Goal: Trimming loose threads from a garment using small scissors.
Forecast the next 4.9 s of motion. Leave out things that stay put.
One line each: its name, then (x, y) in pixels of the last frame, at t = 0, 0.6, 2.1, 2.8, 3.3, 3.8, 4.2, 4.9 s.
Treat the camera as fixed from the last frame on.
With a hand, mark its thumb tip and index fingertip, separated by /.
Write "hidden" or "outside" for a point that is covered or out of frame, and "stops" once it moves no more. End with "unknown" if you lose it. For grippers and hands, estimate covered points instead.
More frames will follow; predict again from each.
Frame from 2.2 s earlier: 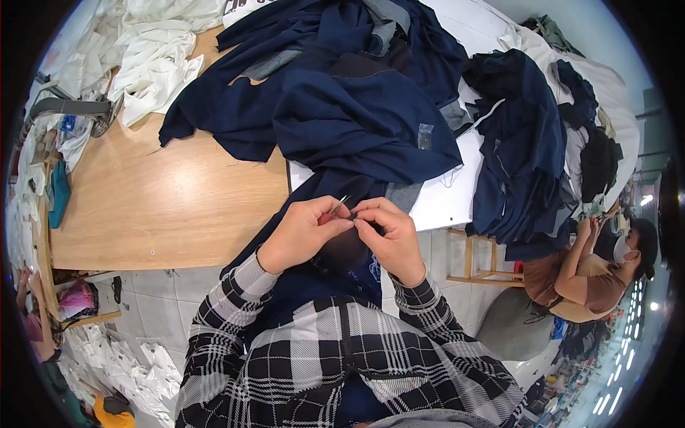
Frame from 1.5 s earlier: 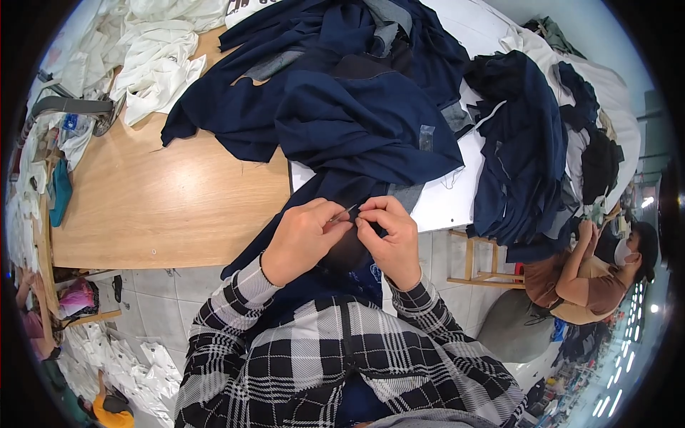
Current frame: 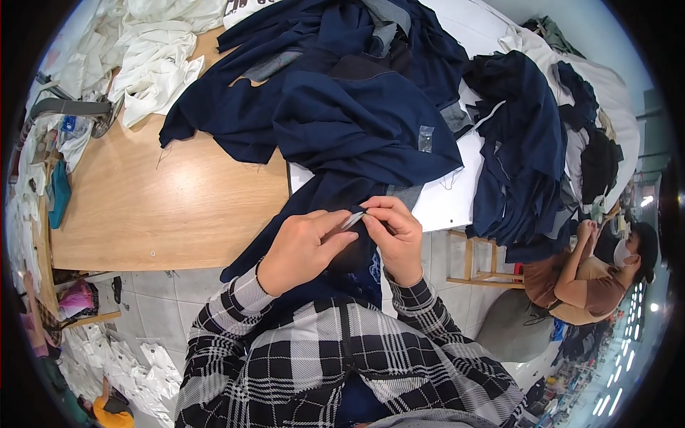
small metal thread snips: (345, 225) (344, 226) (345, 228) (327, 212) (325, 212) (325, 212) (349, 237) (353, 228)
left hand: (354, 238)/(348, 220) (352, 239)/(348, 223) (352, 239)/(356, 227) (352, 228)/(347, 224) (344, 227)/(337, 222) (347, 228)/(339, 224) (359, 249)/(354, 225) (362, 234)/(355, 234)
right hand: (366, 219)/(364, 211) (365, 221)/(363, 213) (364, 222)/(363, 213) (361, 227)/(366, 221) (359, 230)/(361, 226) (361, 230)/(360, 226) (371, 220)/(368, 213) (367, 223)/(364, 214)

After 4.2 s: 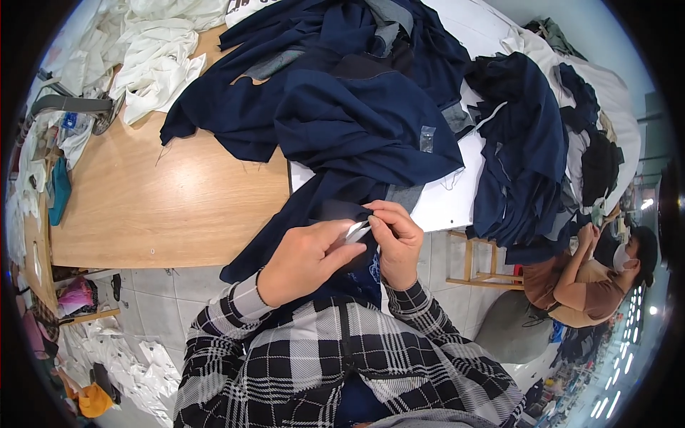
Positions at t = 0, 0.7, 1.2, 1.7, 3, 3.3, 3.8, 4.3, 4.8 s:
small metal thread snips: (349, 236) (353, 228) (354, 228) (331, 210) (329, 212) (312, 216) (323, 261) (298, 216) (314, 212)
left hand: (359, 249)/(355, 225) (362, 234)/(355, 234) (360, 234)/(354, 240) (350, 223)/(348, 210) (344, 222)/(345, 207) (335, 226)/(334, 229) (337, 276)/(332, 273) (319, 228)/(325, 219) (341, 221)/(343, 207)

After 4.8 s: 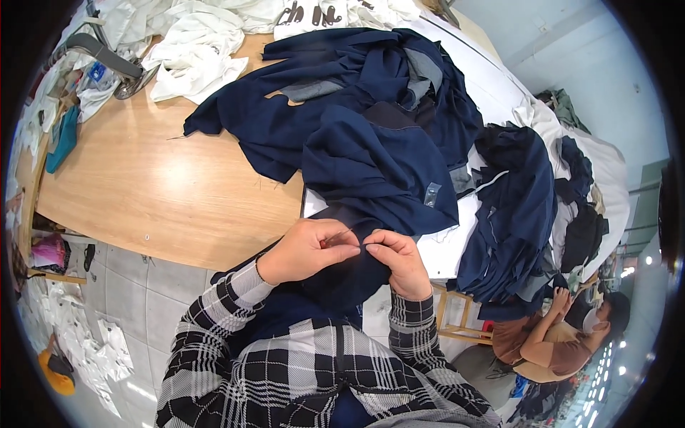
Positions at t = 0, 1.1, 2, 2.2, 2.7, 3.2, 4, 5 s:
small metal thread snips: (330, 242) (341, 236) (332, 232) (316, 226) (345, 250) (343, 249) (339, 251) (346, 245)
left hand: (353, 255)/(357, 243) (362, 242)/(359, 243) (355, 229)/(356, 241) (339, 225)/(337, 212) (361, 255)/(354, 262) (362, 253)/(360, 255) (358, 244)/(356, 251) (353, 257)/(348, 234)

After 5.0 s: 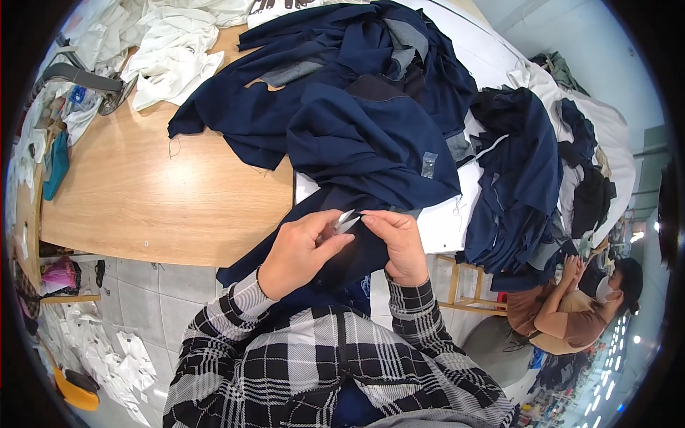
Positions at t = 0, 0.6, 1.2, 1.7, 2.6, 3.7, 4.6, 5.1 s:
small metal thread snips: (338, 227) (341, 230) (335, 232) (336, 233) (336, 233) (338, 221) (326, 213) (325, 220)
left hand: (347, 239)/(339, 215) (345, 238)/(347, 227) (339, 244)/(344, 234) (340, 243)/(344, 231) (339, 241)/(344, 235) (348, 220)/(347, 217) (349, 209)/(345, 218) (348, 222)/(346, 212)

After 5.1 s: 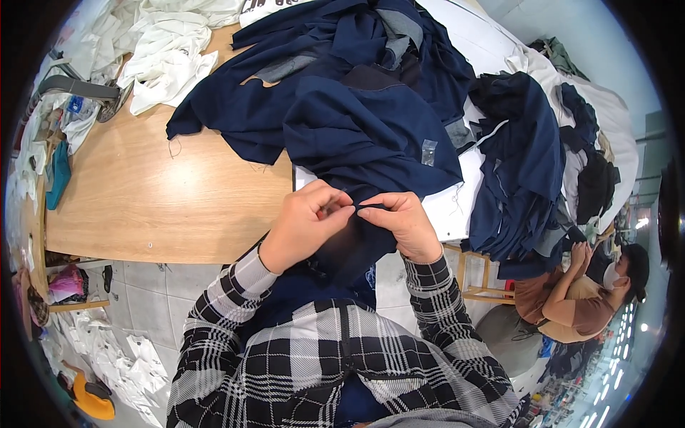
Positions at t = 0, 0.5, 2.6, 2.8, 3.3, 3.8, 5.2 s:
small metal thread snips: (324, 211) (327, 206) (340, 217) (340, 216) (340, 216) (327, 216) (330, 235)
left hand: (348, 211)/(346, 202) (345, 210)/(342, 206) (346, 227)/(337, 211) (347, 226)/(339, 210) (343, 226)/(335, 207) (345, 228)/(345, 216) (334, 225)/(346, 211)
right hand: (363, 212)/(356, 207) (361, 215)/(356, 208) (365, 207)/(359, 201) (363, 210)/(356, 204) (363, 211)/(357, 207) (359, 222)/(357, 213) (364, 214)/(368, 188)

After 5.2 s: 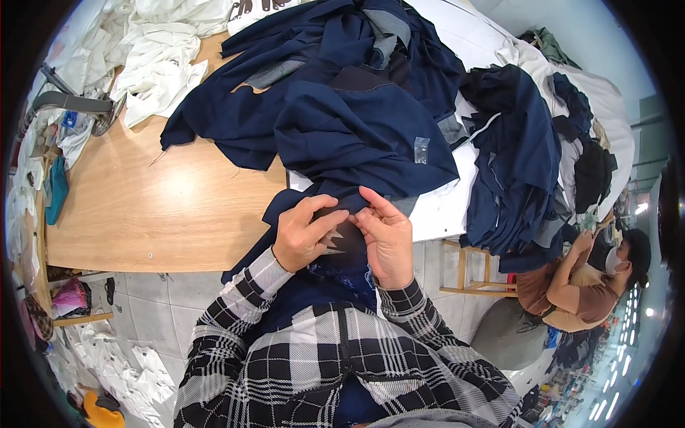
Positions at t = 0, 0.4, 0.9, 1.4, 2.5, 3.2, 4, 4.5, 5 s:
left hand: (330, 227)/(341, 212) (330, 223)/(342, 208) (333, 216)/(342, 207) (341, 218)/(345, 208) (347, 229)/(342, 238) (352, 219)/(355, 220) (353, 219)/(352, 225) stops

